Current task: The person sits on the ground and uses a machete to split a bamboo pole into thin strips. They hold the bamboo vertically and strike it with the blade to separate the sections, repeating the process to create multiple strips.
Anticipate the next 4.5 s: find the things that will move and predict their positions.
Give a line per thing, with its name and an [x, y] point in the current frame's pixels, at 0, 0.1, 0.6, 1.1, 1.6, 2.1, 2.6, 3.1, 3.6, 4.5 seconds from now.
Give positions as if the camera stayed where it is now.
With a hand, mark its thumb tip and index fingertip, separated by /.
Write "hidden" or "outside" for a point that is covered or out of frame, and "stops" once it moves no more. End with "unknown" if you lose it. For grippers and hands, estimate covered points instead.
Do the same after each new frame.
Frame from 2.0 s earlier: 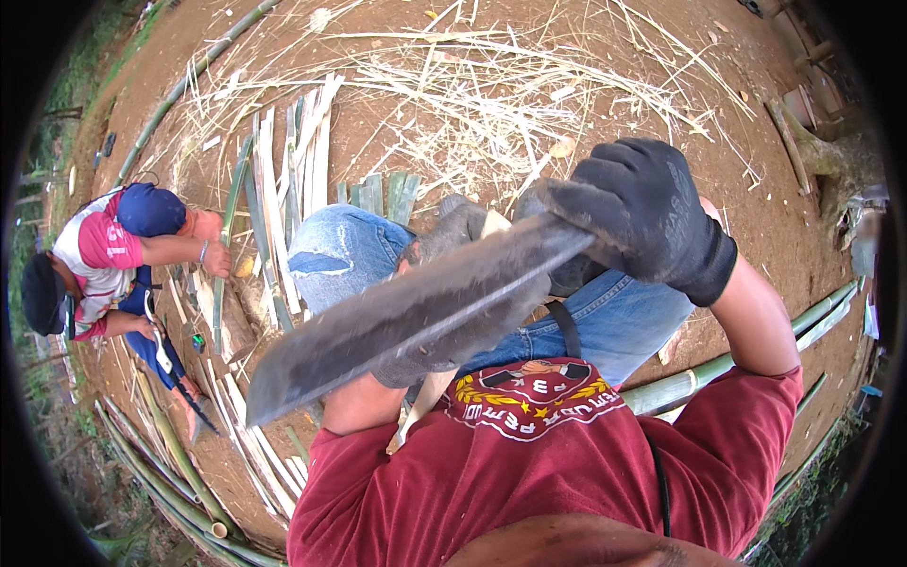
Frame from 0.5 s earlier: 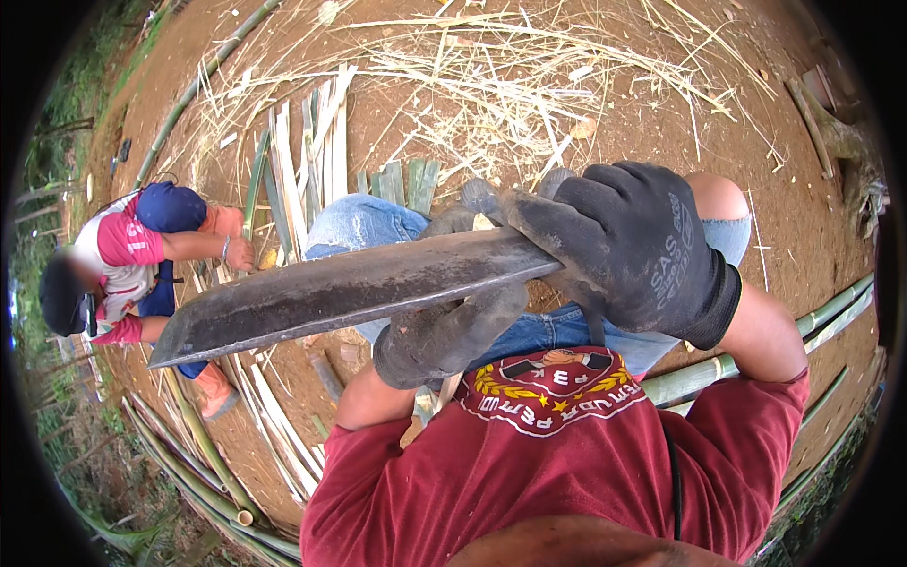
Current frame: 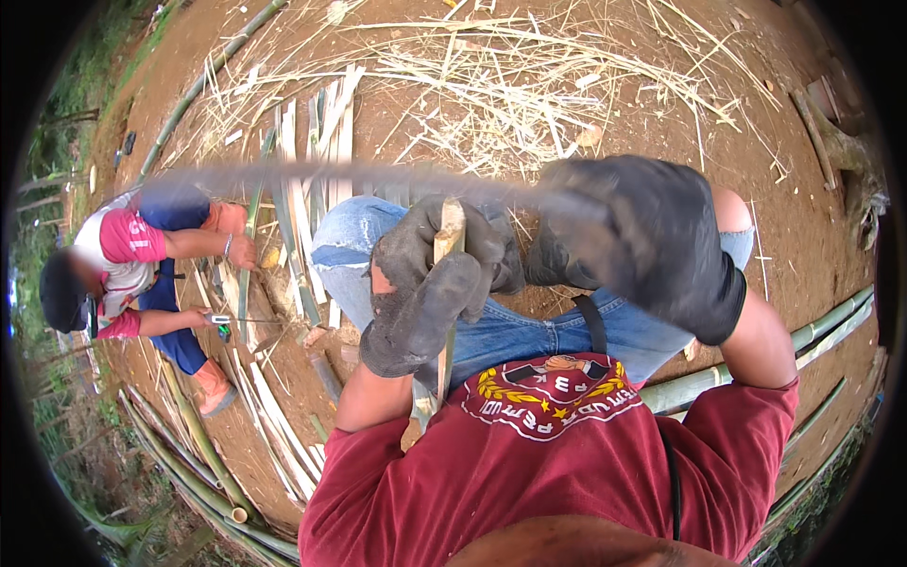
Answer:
machete with wooden handle: [404, 180] [376, 283] [394, 281] [473, 103] [522, 62] [396, 298] [425, 273] [495, 66] [418, 319] [521, 106]
green split bamboo slat: [446, 305] [449, 352] [453, 381] [439, 325] [438, 299] [483, 239] [486, 302] [459, 275] [488, 254] [412, 344]
left hand: [422, 244]/[457, 237] [397, 227]/[435, 228] [494, 296]/[485, 250] [425, 289]/[475, 269] [382, 211]/[502, 223] [531, 282]/[500, 236] [531, 282]/[528, 249] [494, 285]/[486, 249] [542, 289]/[503, 243] [411, 296]/[458, 277]
right hand: [558, 227]/[552, 178] [542, 276]/[527, 210] [561, 296]/[537, 225] [588, 172]/[586, 144] [567, 150]/[586, 143] [569, 295]/[537, 231] [584, 262]/[575, 222] [591, 154]/[601, 137] [579, 287]/[552, 228] [609, 129]/[610, 103]

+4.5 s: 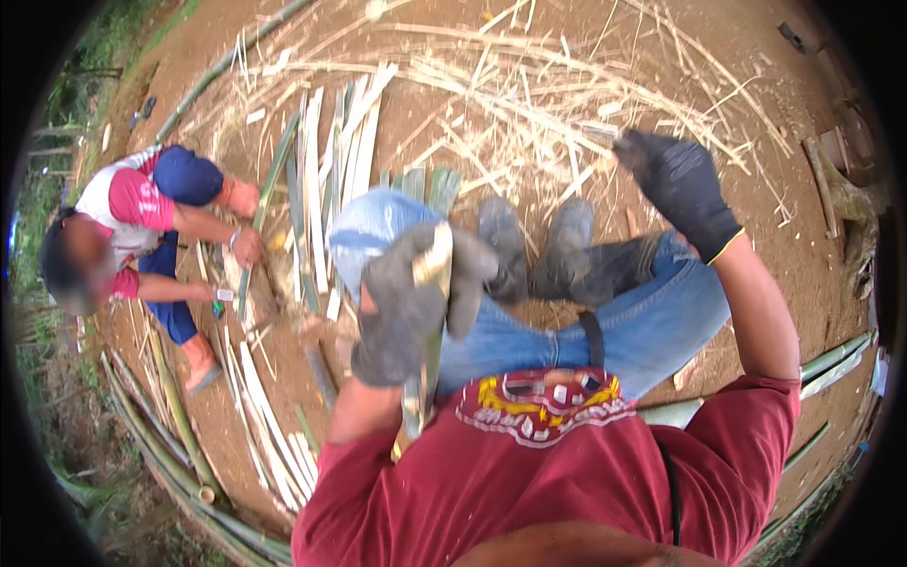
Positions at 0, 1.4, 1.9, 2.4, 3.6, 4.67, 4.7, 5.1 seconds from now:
machete with wooden handle: [546, 118] [395, 234] [512, 53] [410, 229] [438, 178] [405, 150] [406, 153] [401, 163]
green split bamboo slat: [431, 319] [463, 290] [440, 264] [465, 269] [458, 263] [454, 287] [454, 287] [450, 294]
left hand: [438, 269]/[480, 262] [441, 226]/[508, 226] [373, 182]/[484, 201] [519, 236]/[514, 205] [508, 250]/[501, 203] [470, 192]/[497, 200] [468, 192]/[497, 200] [468, 195]/[493, 191]
right hand: [625, 149]/[629, 125] [546, 237]/[536, 190] [602, 134]/[607, 106] [571, 246]/[555, 175] [584, 203]/[578, 159] [532, 208]/[528, 176] [530, 211]/[528, 179] [522, 226]/[523, 185]

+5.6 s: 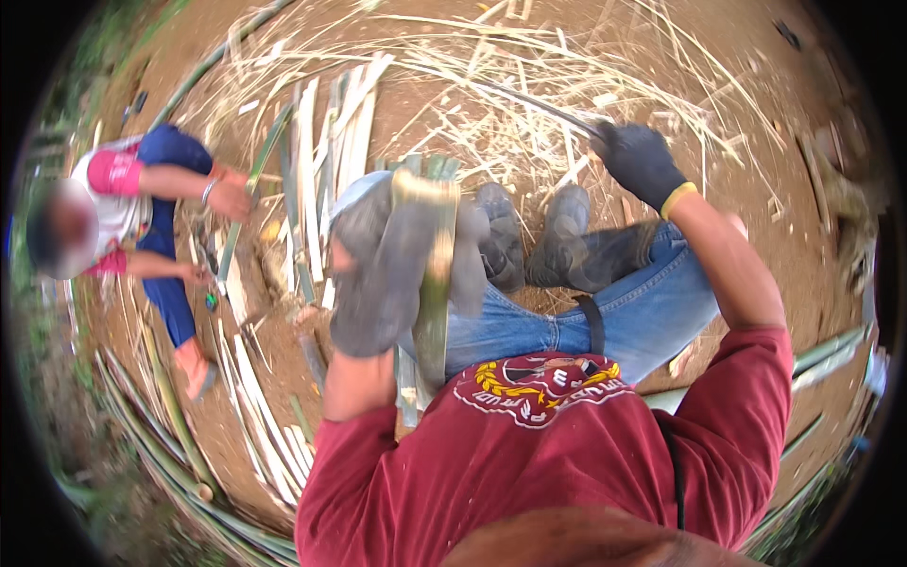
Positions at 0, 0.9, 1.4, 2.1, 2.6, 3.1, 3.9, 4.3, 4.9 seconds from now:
machete with wooden handle: [539, 105] [397, 145] [371, 115] [495, 31] [387, 71] [521, 38] [621, 25] [578, 51] [662, 84]
green split bamboo slat: [434, 291] [448, 296] [445, 282] [424, 274] [444, 273] [451, 262] [455, 285] [462, 291] [468, 233]
left hand: [395, 215]/[454, 222] [481, 196]/[488, 203] [455, 167]/[487, 196] [421, 188]/[458, 176] [471, 177]/[481, 167] [503, 171]/[473, 149] [532, 189]/[472, 153] [536, 194]/[483, 159] [534, 196]/[479, 162]
right hand: [586, 140]/[588, 132] [515, 216]/[516, 189] [504, 212]/[498, 164] [555, 116]/[567, 113] [514, 200]/[504, 155] [503, 151]/[507, 135] [589, 91]/[566, 97] [527, 147]/[517, 156] [637, 112]/[609, 119]

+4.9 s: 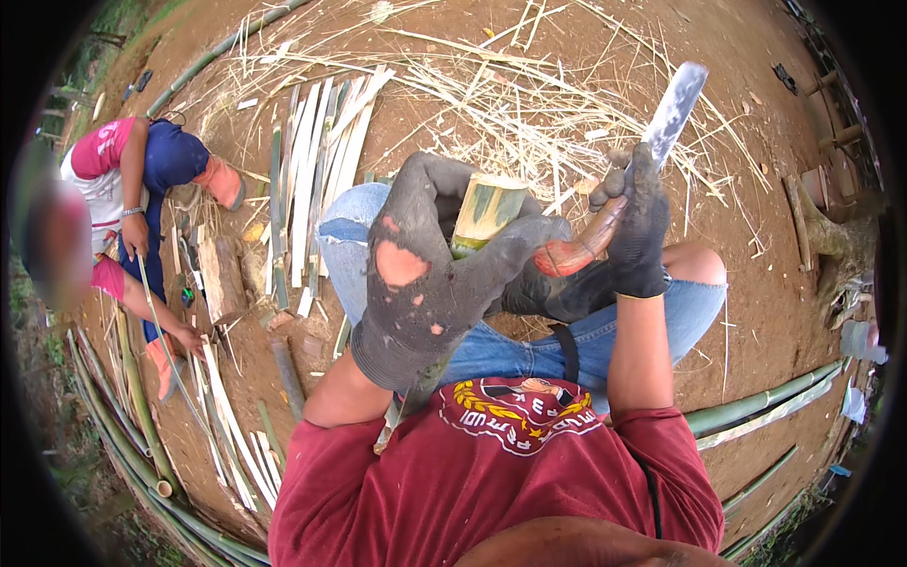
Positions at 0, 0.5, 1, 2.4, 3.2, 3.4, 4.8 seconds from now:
machete with wooden handle: [663, 128] [606, 102] [467, 227] [473, 272] [465, 250] [465, 249] [437, 270]
green split bamboo slat: [468, 255] [472, 319] [451, 366] [485, 330] stops
left hand: [535, 226]/[485, 188] [537, 235]/[504, 183] [558, 255]/[503, 195] [537, 257]/[513, 194] [547, 267]/[513, 192] [542, 273]/[509, 195] [556, 276]/[540, 240]
right hand: [636, 153]/[608, 156] [620, 199]/[610, 169] [613, 274]/[599, 200] [619, 293]/[620, 226] [604, 295]/[599, 215] [603, 295]/[598, 214] [587, 274]/[569, 219]

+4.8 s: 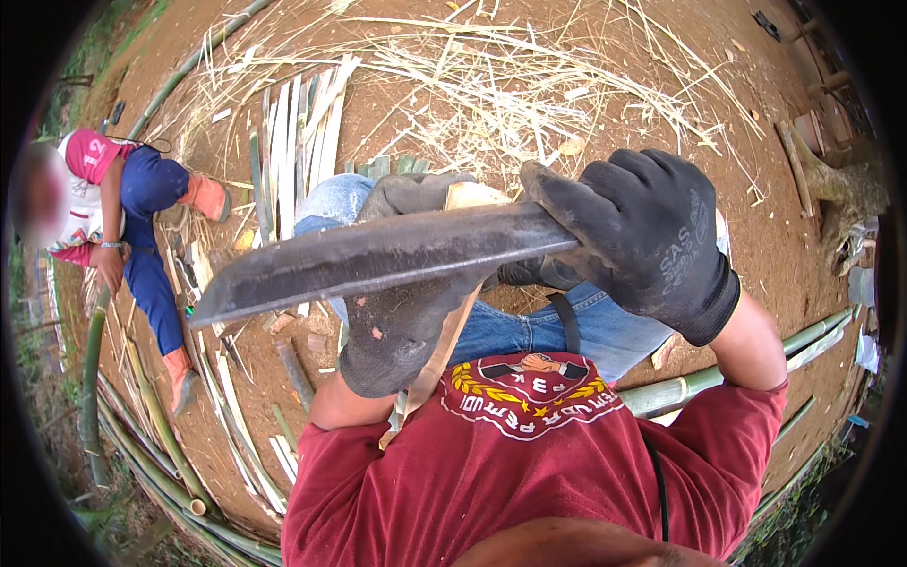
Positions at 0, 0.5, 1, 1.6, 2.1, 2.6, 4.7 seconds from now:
machete with wooden handle: [404, 252] [591, 52] [353, 264] [522, 82] [438, 80] [379, 297] [577, 71]
green split bamboo slat: [453, 315] [413, 298] [401, 318] [402, 331] [407, 298] [421, 331] [133, 165]
left hand: [522, 242]/[503, 205] [439, 221]/[430, 166] [399, 261]/[434, 172] [422, 236]/[441, 185] [406, 199]/[450, 188] [435, 260]/[450, 230] unknown
right hand: [568, 236]/[538, 179] [602, 126]/[609, 88] [522, 263]/[484, 178] [601, 121]/[576, 94] [546, 163]/[551, 140] [528, 260]/[494, 197] [566, 102]/[560, 116]

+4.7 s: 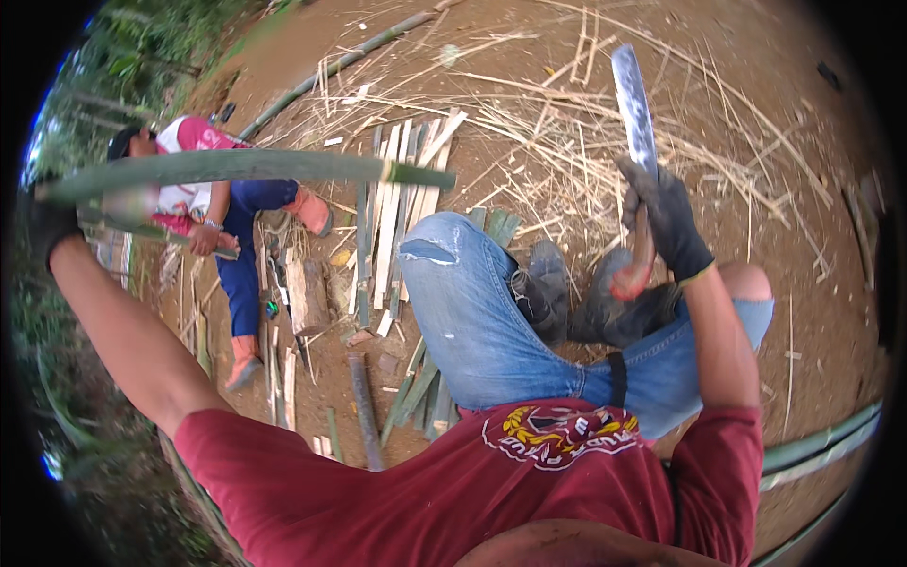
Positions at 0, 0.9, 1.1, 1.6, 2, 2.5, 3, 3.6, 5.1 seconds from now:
machete with wooden handle: [641, 142] [696, 98] [706, 103] [700, 129] [705, 115] [699, 110] [689, 98] [668, 86] [492, 215]
green split bamboo slat: [248, 166] [425, 173] [439, 182] [555, 198] [562, 202] [556, 199] [569, 201] [562, 203] [508, 265]
left hand: [52, 176]/[52, 182] [257, 250]/[247, 253] [297, 275]/[283, 271] [363, 214]/[378, 195] [602, 146]/[581, 147] outside [648, 118]/[640, 110] [580, 87]/[589, 123] [517, 216]/[533, 208]
right hand: [630, 171]/[627, 184] [668, 137]/[627, 160] [676, 129]/[637, 174] [682, 128]/[650, 173] [692, 138]/[663, 172] [683, 136]/[654, 172] [668, 152]/[641, 187] [640, 152]/[627, 193] [544, 260]/[575, 203]

